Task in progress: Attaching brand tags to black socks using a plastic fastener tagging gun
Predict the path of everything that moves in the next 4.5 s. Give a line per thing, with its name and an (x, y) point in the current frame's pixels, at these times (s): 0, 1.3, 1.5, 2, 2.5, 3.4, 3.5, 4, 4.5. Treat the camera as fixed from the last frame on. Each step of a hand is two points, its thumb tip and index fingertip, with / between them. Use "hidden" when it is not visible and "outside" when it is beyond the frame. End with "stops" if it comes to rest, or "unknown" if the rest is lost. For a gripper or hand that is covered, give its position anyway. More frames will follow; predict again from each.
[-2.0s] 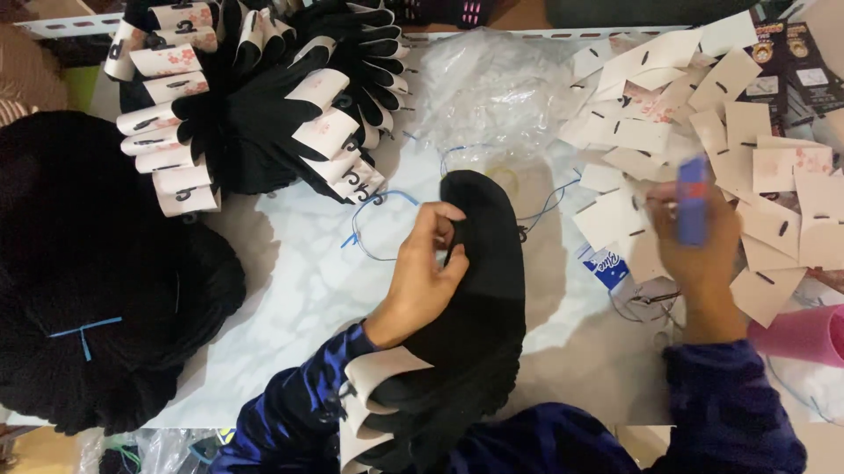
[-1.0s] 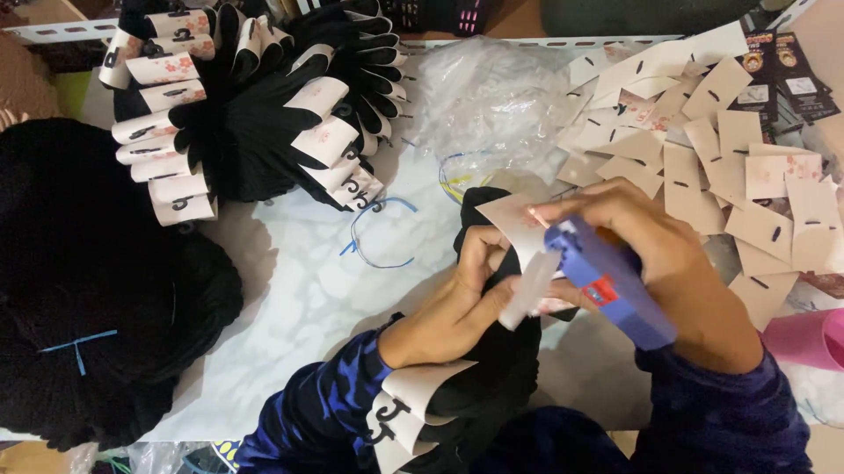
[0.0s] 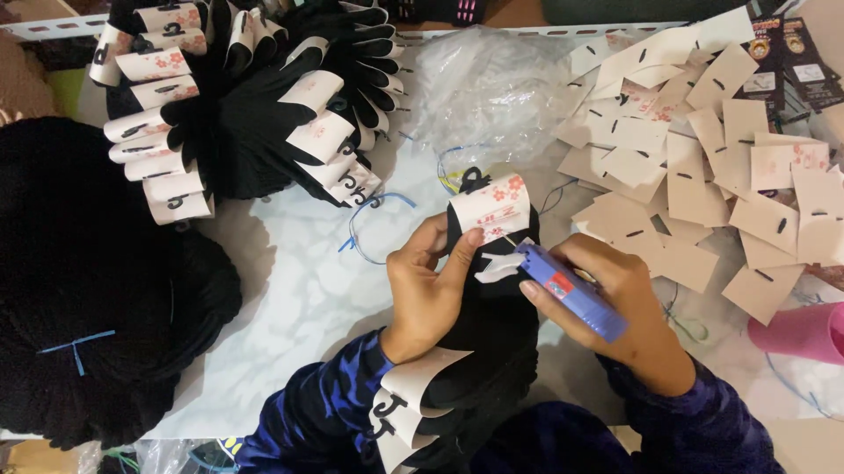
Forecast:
blue tagging gun: (570, 290) (688, 267) (671, 271) (619, 281) (696, 189) (624, 241) (597, 234) (820, 242) (647, 269)
white floral brand tag: (491, 208) (467, 211) (519, 291) (523, 319) (458, 380) stops
white floral brand tag: hidden hidden hidden hidden hidden (583, 241) (582, 244) (679, 237) (555, 235)
pair of black socks: (494, 290) (476, 290) (467, 327) (477, 353) stops
pair of black socks: hidden hidden (482, 225) (482, 225) (482, 225) (519, 263) (526, 263) (594, 292) (553, 329)
left hand: (478, 238)/(475, 220) (451, 230)/(415, 176) (482, 283)/(499, 212) (481, 312)/(484, 264) (447, 214)/(425, 205) (468, 242)/(462, 204) (477, 244)/(466, 187) (521, 245)/(538, 199) (545, 288)/(543, 213)
right hand: (531, 291)/(549, 274) (671, 271)/(648, 231) (592, 274)/(605, 227) (541, 276)/(547, 265) (659, 194)/(672, 181) (615, 255)/(617, 241) (582, 242)/(590, 233) (690, 219)/(730, 189) (577, 279)/(624, 228)

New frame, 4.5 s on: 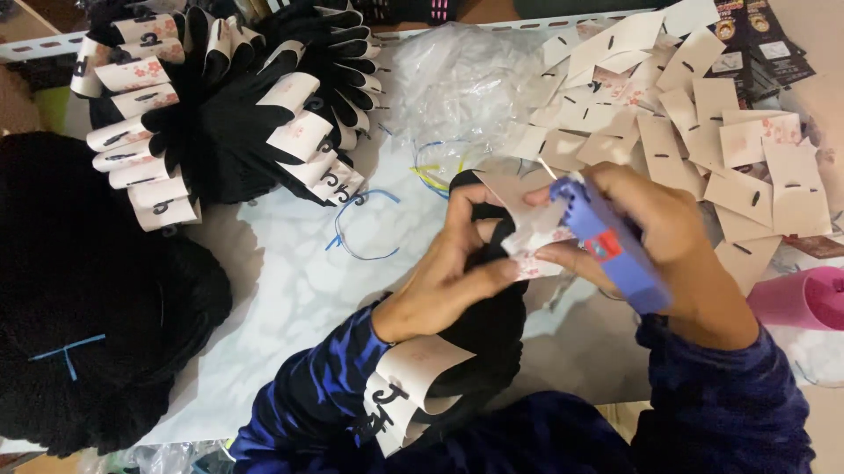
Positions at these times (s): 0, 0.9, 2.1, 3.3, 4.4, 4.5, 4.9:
blue tagging gun: (608, 245) (544, 267) (714, 233) (718, 218) (736, 207) (748, 205) (755, 234)
white floral brand tag: (517, 217) (496, 189) (479, 240) (401, 338) stops
white floral brand tag: hidden hidden hidden (644, 204) (643, 225) (653, 228) (621, 229)
pair of black socks: (491, 296) (486, 270) (471, 297) (461, 346) stops
pair of black socks: hidden hidden (475, 180) (481, 253) (494, 253) (507, 250) (502, 264)
left hand: (513, 270)/(507, 198) (478, 227)/(478, 227) (432, 248)/(425, 168) (456, 245)/(460, 198) (473, 243)/(488, 170) (485, 247)/(501, 162) (518, 236)/(516, 198)
right hand: (545, 260)/(583, 207) (506, 257)/(524, 258) (668, 249)/(656, 229) (674, 229)/(688, 212) (660, 215)/(674, 195) (668, 205)/(685, 183) (633, 215)/(661, 211)

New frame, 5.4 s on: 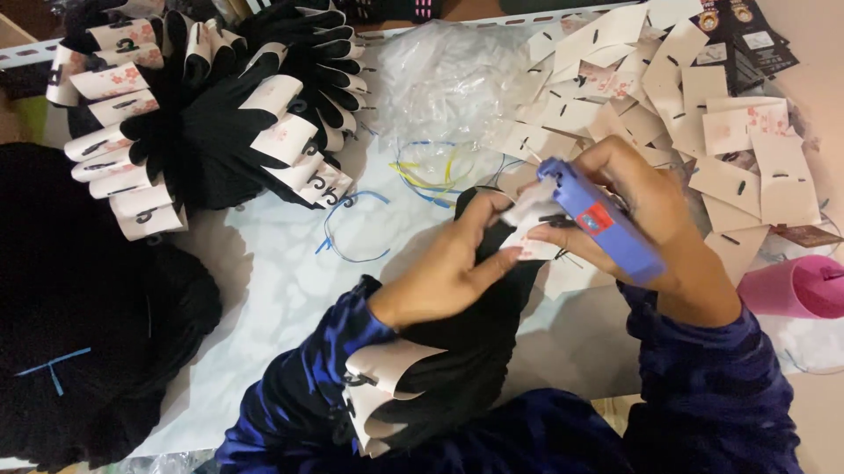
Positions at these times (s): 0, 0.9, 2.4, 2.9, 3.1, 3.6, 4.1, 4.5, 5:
blue tagging gun: (600, 221) (543, 259) (627, 254) (538, 239) (548, 233) (770, 193) (583, 237) (617, 214) (640, 229)
white floral brand tag: (530, 230) (500, 188) (444, 377) stops
white floral brand tag: hidden hidden hidden hidden hidden (680, 179) (524, 244) (543, 234) (537, 231)
pair of black socks: (494, 296) (485, 279) (462, 315) (462, 315) (462, 315) hidden hidden hidden hidden
pair of black socks: hidden hidden (479, 238) (482, 247) (482, 256) (497, 259) (493, 304) (502, 291) (499, 285)
left hand: (511, 256)/(512, 205) (476, 218)/(478, 219) (432, 183)/(446, 226) (461, 240)/(453, 233) (457, 234)/(454, 222) (507, 221)/(506, 192) (523, 225)/(505, 223) (516, 267)/(524, 212) (495, 240)/(499, 228)
right hand: (540, 241)/(580, 182) (509, 251)/(525, 255) (602, 265)/(611, 241) (550, 262)/(552, 236) (557, 258)/(559, 237) (691, 199)/(731, 151) (529, 265)/(525, 216) (553, 242)/(581, 183) (551, 220)/(598, 181)

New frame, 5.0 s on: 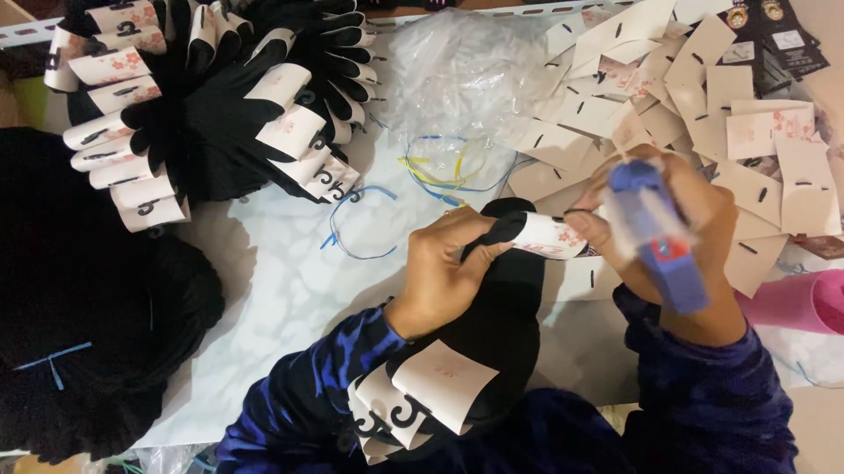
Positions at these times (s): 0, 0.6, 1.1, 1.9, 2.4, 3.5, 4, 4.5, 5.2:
blue tagging gun: (657, 237) (557, 265) (561, 275) (563, 270) (626, 273) (665, 242) (605, 265) (591, 271) (571, 268)
white floral brand tag: (549, 236) (510, 189) (510, 202) (514, 200) (493, 194) (498, 205) (504, 201) (492, 199) (490, 198)
pair of black socks: (508, 290) (497, 280) (509, 301) (504, 287) (499, 273) (502, 280) (500, 278) (494, 276) (493, 275)
left hand: (504, 244)/(510, 232) (486, 220)/(487, 215) (505, 250)/(520, 235) (488, 237)/(458, 176) (475, 226)/(450, 179) (492, 246)/(495, 230) (478, 225)/(477, 221) (473, 222)/(472, 221) (472, 225)/(470, 222)
right hand: (563, 225)/(614, 186) (519, 258)/(537, 264) (517, 268)/(535, 273) (526, 276)/(532, 258) (585, 261)/(572, 259) (656, 254)/(616, 217) (564, 256)/(564, 299) (549, 267)/(533, 279) (541, 267)/(538, 279)

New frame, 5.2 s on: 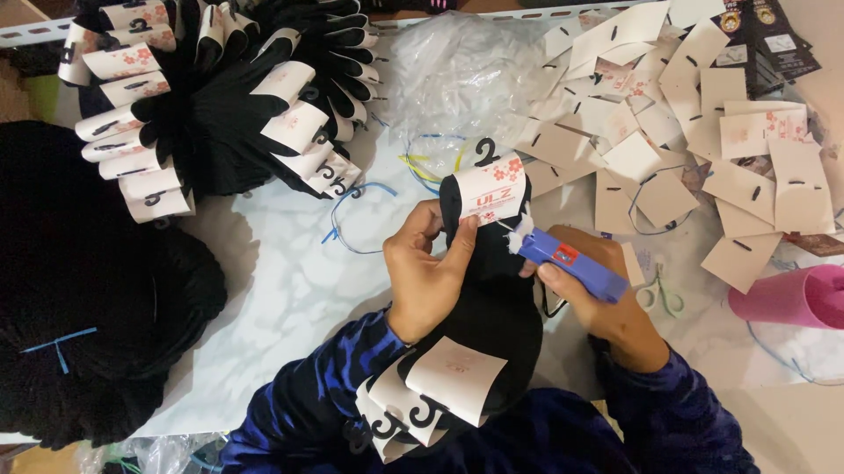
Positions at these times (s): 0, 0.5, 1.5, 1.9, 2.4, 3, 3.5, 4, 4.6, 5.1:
blue tagging gun: (570, 262) (564, 263) (647, 248) (644, 161) (656, 218) (691, 185) (615, 251) (620, 213) (547, 257) (559, 252)
white floral brand tag: (491, 190) (521, 201) (494, 198) (426, 354) stops
white floral brand tag: hidden hidden hidden hidden (584, 199) (622, 196) (524, 222) (545, 218) (503, 188) (507, 180)
pair of black socks: (493, 270) (505, 290) (497, 275) (448, 325) (448, 325) hidden hidden hidden hidden hidden
pair of black socks: hidden hidden hidden (478, 248) (487, 256) (502, 258) (495, 306) (506, 283) (493, 277) (503, 289)
left hand: (473, 220)/(471, 217) (494, 243)/(501, 239) (471, 229)/(432, 164) (468, 198)/(442, 227) (461, 229)/(459, 193) (511, 220)/(498, 185) (527, 234)/(494, 172) (515, 230)/(512, 212) (479, 217)/(480, 213) (505, 227)/(516, 206)
right hand: (540, 261)/(537, 274) (526, 246)/(525, 264) (625, 255)/(634, 231) (631, 177)/(654, 140) (639, 231)/(633, 194) (630, 184)/(658, 162) (545, 264)/(539, 221) (546, 230)/(591, 181) (513, 248)/(525, 247) (521, 247)/(526, 248)

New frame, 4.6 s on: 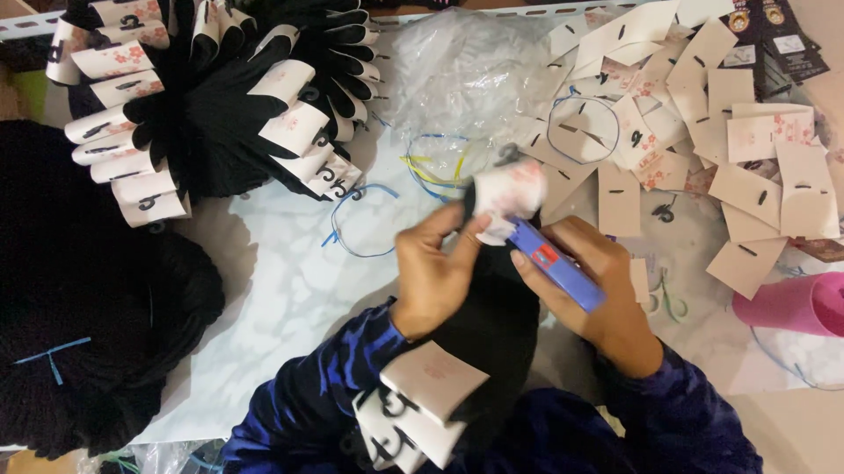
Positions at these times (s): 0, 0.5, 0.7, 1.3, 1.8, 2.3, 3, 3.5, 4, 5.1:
blue tagging gun: (554, 263) (565, 258) (573, 244) (586, 260) (534, 248) (527, 258) (538, 266) (548, 272) (556, 284) (543, 271)
white floral brand tag: (509, 192) (514, 185) (527, 176) (510, 192) (535, 247) (559, 298) (565, 310) (574, 301) hidden hidden
pair of black socks: (498, 283) (510, 297) (516, 299) (512, 285) (512, 331) (510, 342) (519, 355) (518, 362) (518, 360) (512, 358)
translucent plastic fastener strip: hidden hidden hidden hidden (550, 196) (698, 166) (547, 208) (690, 172) (611, 255) (558, 253)
left hand: (484, 221)/(485, 217) (512, 233)/(524, 212) (512, 228)/(529, 198) (489, 223)/(505, 191) (542, 287)/(542, 249) (530, 295)/(544, 270) (547, 301)/(523, 310) (547, 307)/(506, 316) (551, 321)/(551, 287) (539, 305)/(522, 292)
right hand: (519, 254)/(531, 253) (527, 253)/(531, 253) (553, 234)/(537, 258) (593, 276)/(560, 232) (549, 262)/(555, 231) (673, 192)/(747, 148) (552, 242)/(545, 233) (677, 175)/(803, 122) (626, 247)/(653, 220) (557, 322)/(545, 202)

